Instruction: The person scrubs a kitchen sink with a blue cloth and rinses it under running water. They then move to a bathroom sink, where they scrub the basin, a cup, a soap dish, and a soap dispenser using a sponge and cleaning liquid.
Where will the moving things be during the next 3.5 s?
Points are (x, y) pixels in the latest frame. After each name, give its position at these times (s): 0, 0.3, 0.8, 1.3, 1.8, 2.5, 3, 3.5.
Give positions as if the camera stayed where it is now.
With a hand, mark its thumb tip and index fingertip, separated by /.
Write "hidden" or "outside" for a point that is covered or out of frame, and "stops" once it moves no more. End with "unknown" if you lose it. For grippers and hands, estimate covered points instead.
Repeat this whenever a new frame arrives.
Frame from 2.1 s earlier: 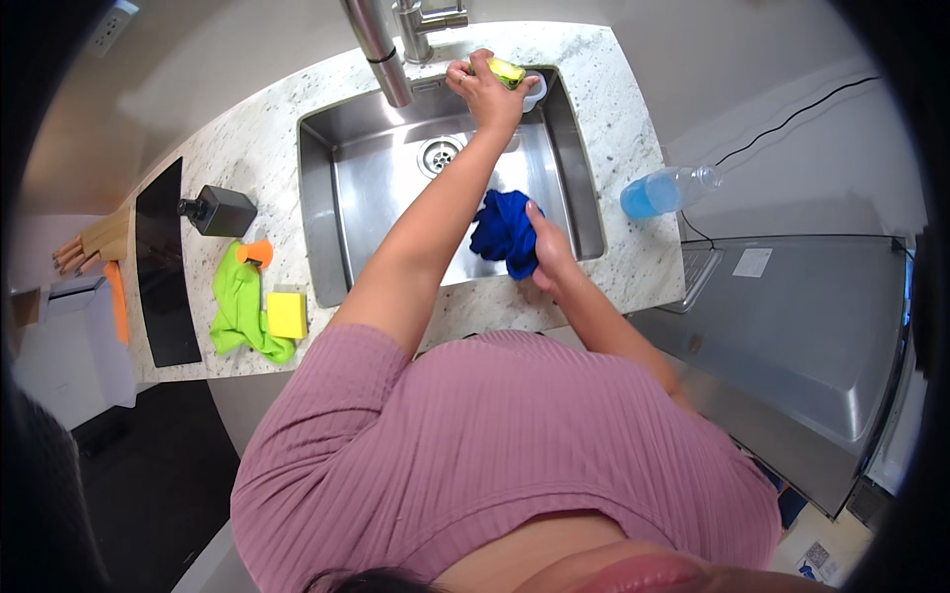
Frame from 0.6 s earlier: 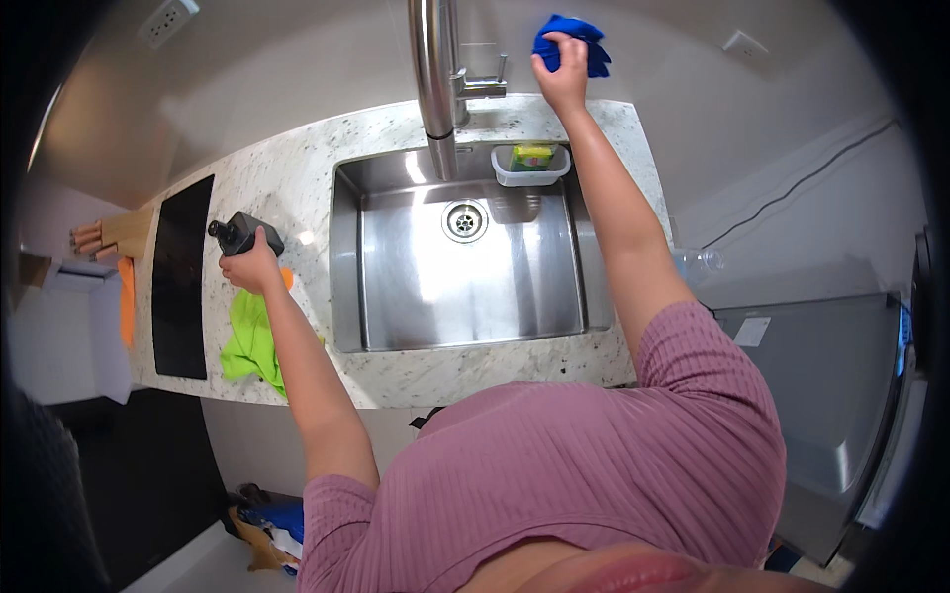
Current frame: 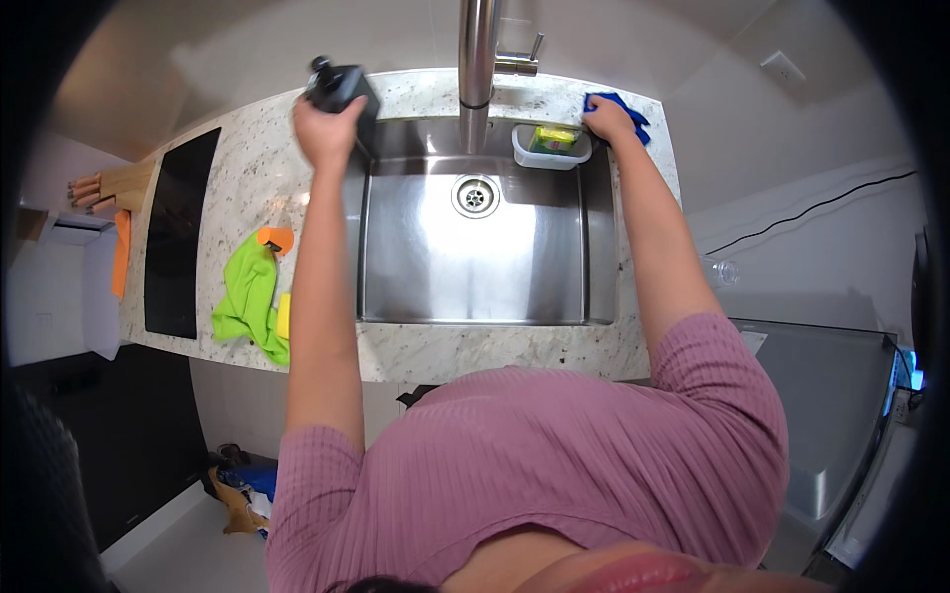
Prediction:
blue cloth: (620, 116) (613, 176) (541, 350) (378, 340) (604, 353) (644, 343) (646, 324) (577, 394)
black soap dispenser: (343, 93) (422, 66) (432, 83) (432, 83) (432, 83) (432, 83) hidden hidden
small orange tube: (276, 240) (276, 240) (276, 240) (276, 240) (276, 240) (284, 218) hidden hidden
clear bottle of blue liquid: (718, 274) (718, 274) (718, 274) (718, 274) (718, 274) (718, 274) (678, 289) (599, 376)
lime green cloth: (249, 301) (249, 301) (249, 301) (249, 301) (249, 301) (249, 301) (249, 301) (270, 252)
left hand: (364, 98)/(319, 94) (440, 77)/(396, 61) (423, 134)/(364, 99) (286, 290)/(278, 275) (298, 240)/(269, 210) (279, 216)/(279, 196) (281, 271)/(270, 254) (282, 254)/(282, 225)
right hand: (587, 118)/(588, 109) (600, 161)/(602, 159) (540, 350)/(548, 308) (372, 360)/(361, 314) (598, 372)/(608, 342) (671, 301)/(691, 297) (666, 269)/(694, 265) (604, 354)/(631, 343)

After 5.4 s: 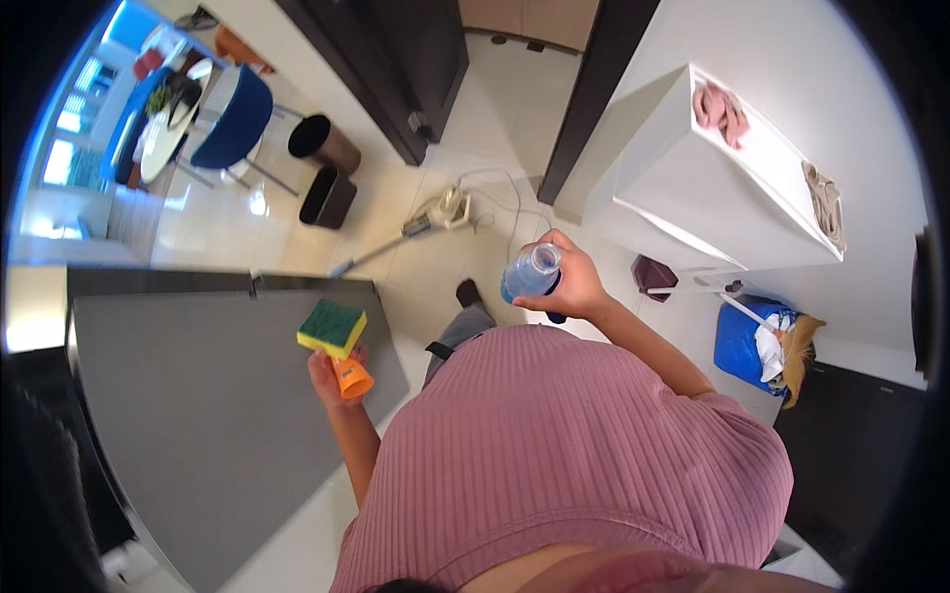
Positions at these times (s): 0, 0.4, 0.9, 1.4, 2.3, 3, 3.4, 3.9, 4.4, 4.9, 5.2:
blue cloth: (557, 316) (516, 143) (526, 43) outside outside outside outside stops
yellow sponge with green scouring pad: (332, 328) (378, 28) outside outside outside outside outside outside outside outside outside
small orange tube: (352, 378) (365, 80) outside outside outside outside outside outside outside outside outside
clear bottle of blue liquid: (531, 273) (500, 73) outside outside outside outside outside outside outside outside outside
dark door with metal handle: (398, 62) (398, 62) (398, 62) (398, 62) (398, 62) outside outside outside outside hidden hidden
left hand: (319, 354)/(332, 335) (359, 35)/(376, 34) outside outside outside outside outside outside outside outside outside
right hand: (522, 304)/(530, 262) (487, 107)/(507, 81) (514, 11)/(540, 2) outside outside outside outside unknown

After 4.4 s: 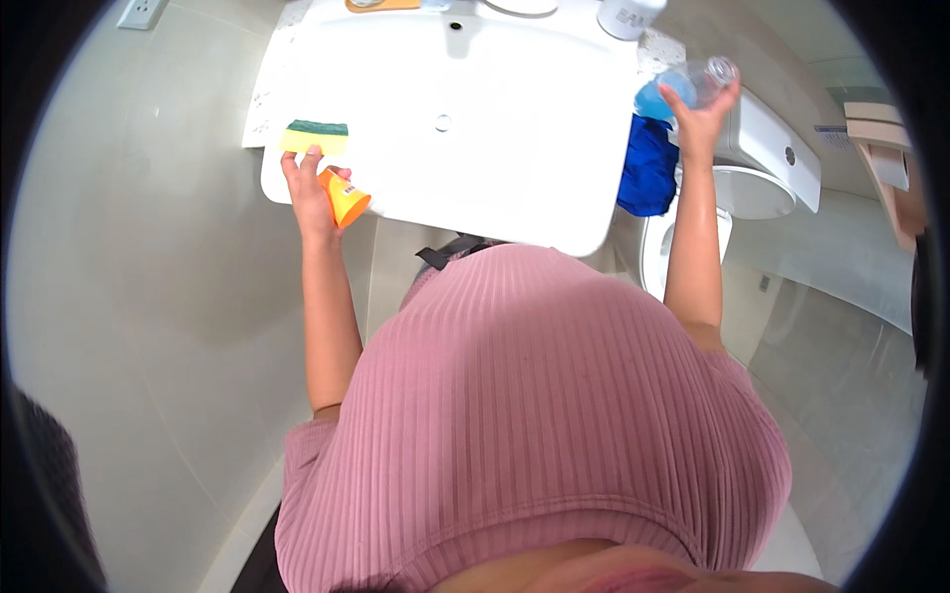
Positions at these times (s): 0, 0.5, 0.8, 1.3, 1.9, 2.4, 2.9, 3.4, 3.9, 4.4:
yellow sponge with green scouring pad: (315, 138) (364, 106) (404, 120) (409, 117) (420, 125) (453, 80) (436, 87) (385, 59) (428, 80) hidden
small orange tube: (344, 199) (343, 166) (381, 169) (253, 100) stops
left hand: (313, 149)/(305, 144) (363, 116)/(344, 91) (406, 136)/(379, 96) (239, 77)/(235, 75) (271, 88)/(254, 76) (310, 68)/(309, 52) (310, 103)/(313, 91) (298, 143)/(300, 132) (315, 130)/(319, 119) (514, 77)/(528, 59)
right hand: (669, 90)/(734, 81) outside outside (445, 44)/(437, 49) (420, 148)/(402, 138) (439, 82)/(442, 81) (429, 87)/(428, 75) (372, 86)/(368, 59) (430, 105)/(406, 95) (467, 77)/(466, 80)

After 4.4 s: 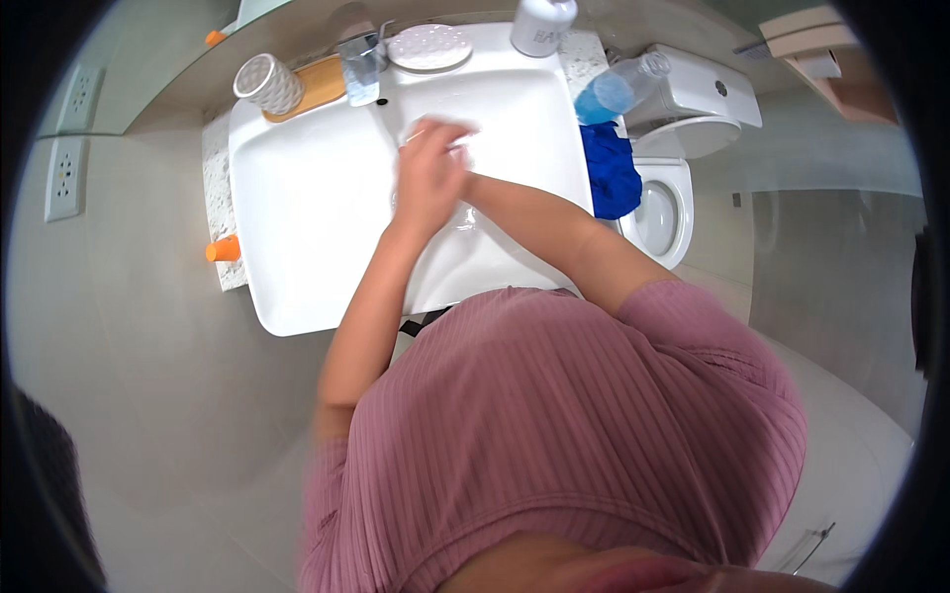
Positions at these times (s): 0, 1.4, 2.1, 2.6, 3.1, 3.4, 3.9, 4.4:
yellow sponge with green scouring pad: hidden (427, 159) (426, 167) (415, 164) (407, 167) (388, 175) (364, 162) (380, 143)
clear bottle of blue liquid: (619, 89) (401, 243) (395, 252) (379, 254) (174, 214) (179, 195) stops
left hand: (457, 151)/(462, 128) (429, 253)/(394, 212) (421, 261)/(389, 222) (405, 268)/(369, 223) (209, 201)/(158, 216) (192, 178)/(151, 204) (344, 60)/(346, 67) (332, 62)/(340, 68)
right hand: (400, 154)/(399, 156) (436, 121)/(400, 139) (435, 129)/(397, 146) (419, 128)/(380, 149) (399, 141)/(384, 157) (366, 151)/(364, 169) (338, 154)/(348, 166) (371, 133)/(368, 135)

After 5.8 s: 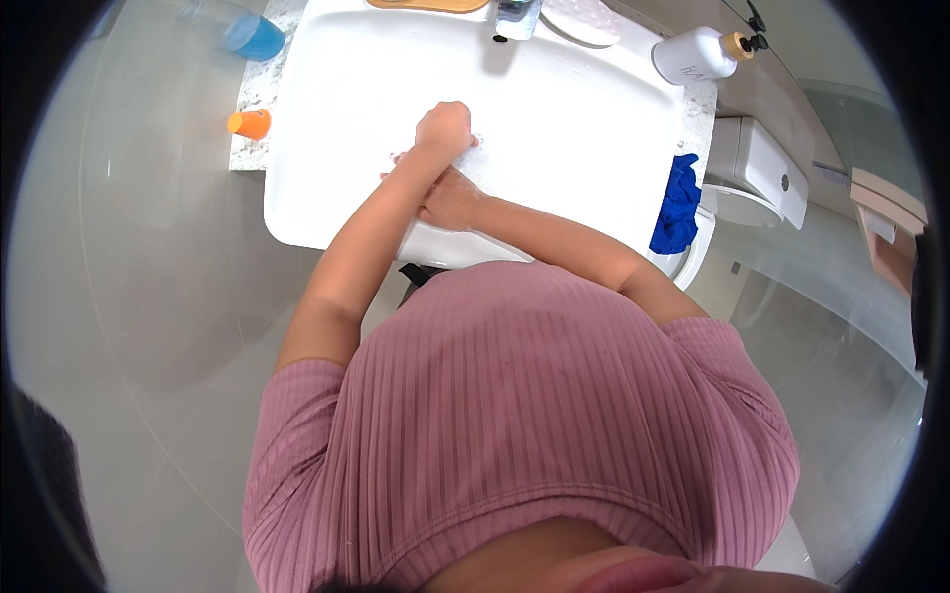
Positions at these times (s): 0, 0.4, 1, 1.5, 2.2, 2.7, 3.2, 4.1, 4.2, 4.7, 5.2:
yellow sponge with green scouring pad: hidden hidden (402, 168) (397, 126) (391, 70) (331, 36) (301, 84) (411, 89) (389, 41) (622, 105) (593, 153)
left hand: (471, 142)/(460, 135) (468, 140)/(456, 133) (469, 148)/(466, 135) (472, 151)/(466, 135) (382, 171)/(378, 161) (342, 196)/(342, 184) (323, 205)/(326, 194) (320, 198)/(325, 186) (322, 196)/(327, 186) (327, 188)/(332, 179) (409, 167)/(403, 166)
right hand: (412, 204)/(395, 179) (404, 201)/(387, 179) (402, 206)/(387, 181) (420, 210)/(399, 189) (417, 72)/(383, 53) (333, 60)/(326, 37) (296, 114)/(296, 79) (417, 107)/(399, 96) (411, 65)/(395, 56) (622, 117)/(615, 105) (586, 172)/(586, 155)

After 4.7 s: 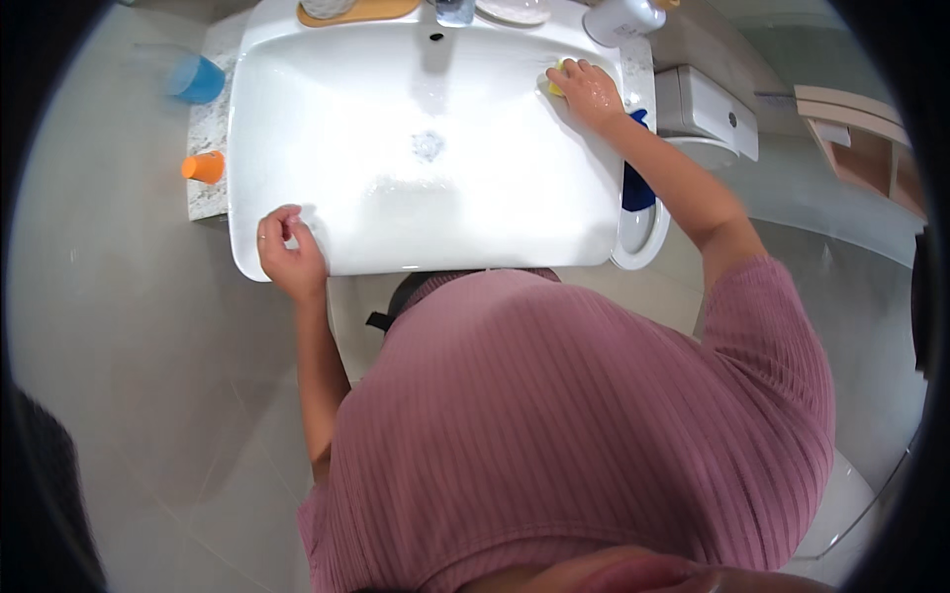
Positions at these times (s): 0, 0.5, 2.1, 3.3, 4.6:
yellow sponge with green scouring pad: (561, 79) (543, 131) (450, 92) (406, 102) (486, 41)
white oval soap dish: (512, 9) (512, 9) (465, 147) (374, 103) (367, 120)
white textured cup: (327, 6) (327, 6) (327, 6) (327, 6) outside
left hand: (292, 218)/(295, 209) (370, 180)/(364, 180) (431, 124)/(432, 112) (354, 119)/(337, 111) outside
right hand: (563, 90)/(555, 80) (541, 151)/(537, 134) (441, 117)/(437, 83) (397, 108)/(399, 103) (520, 3)/(441, 6)

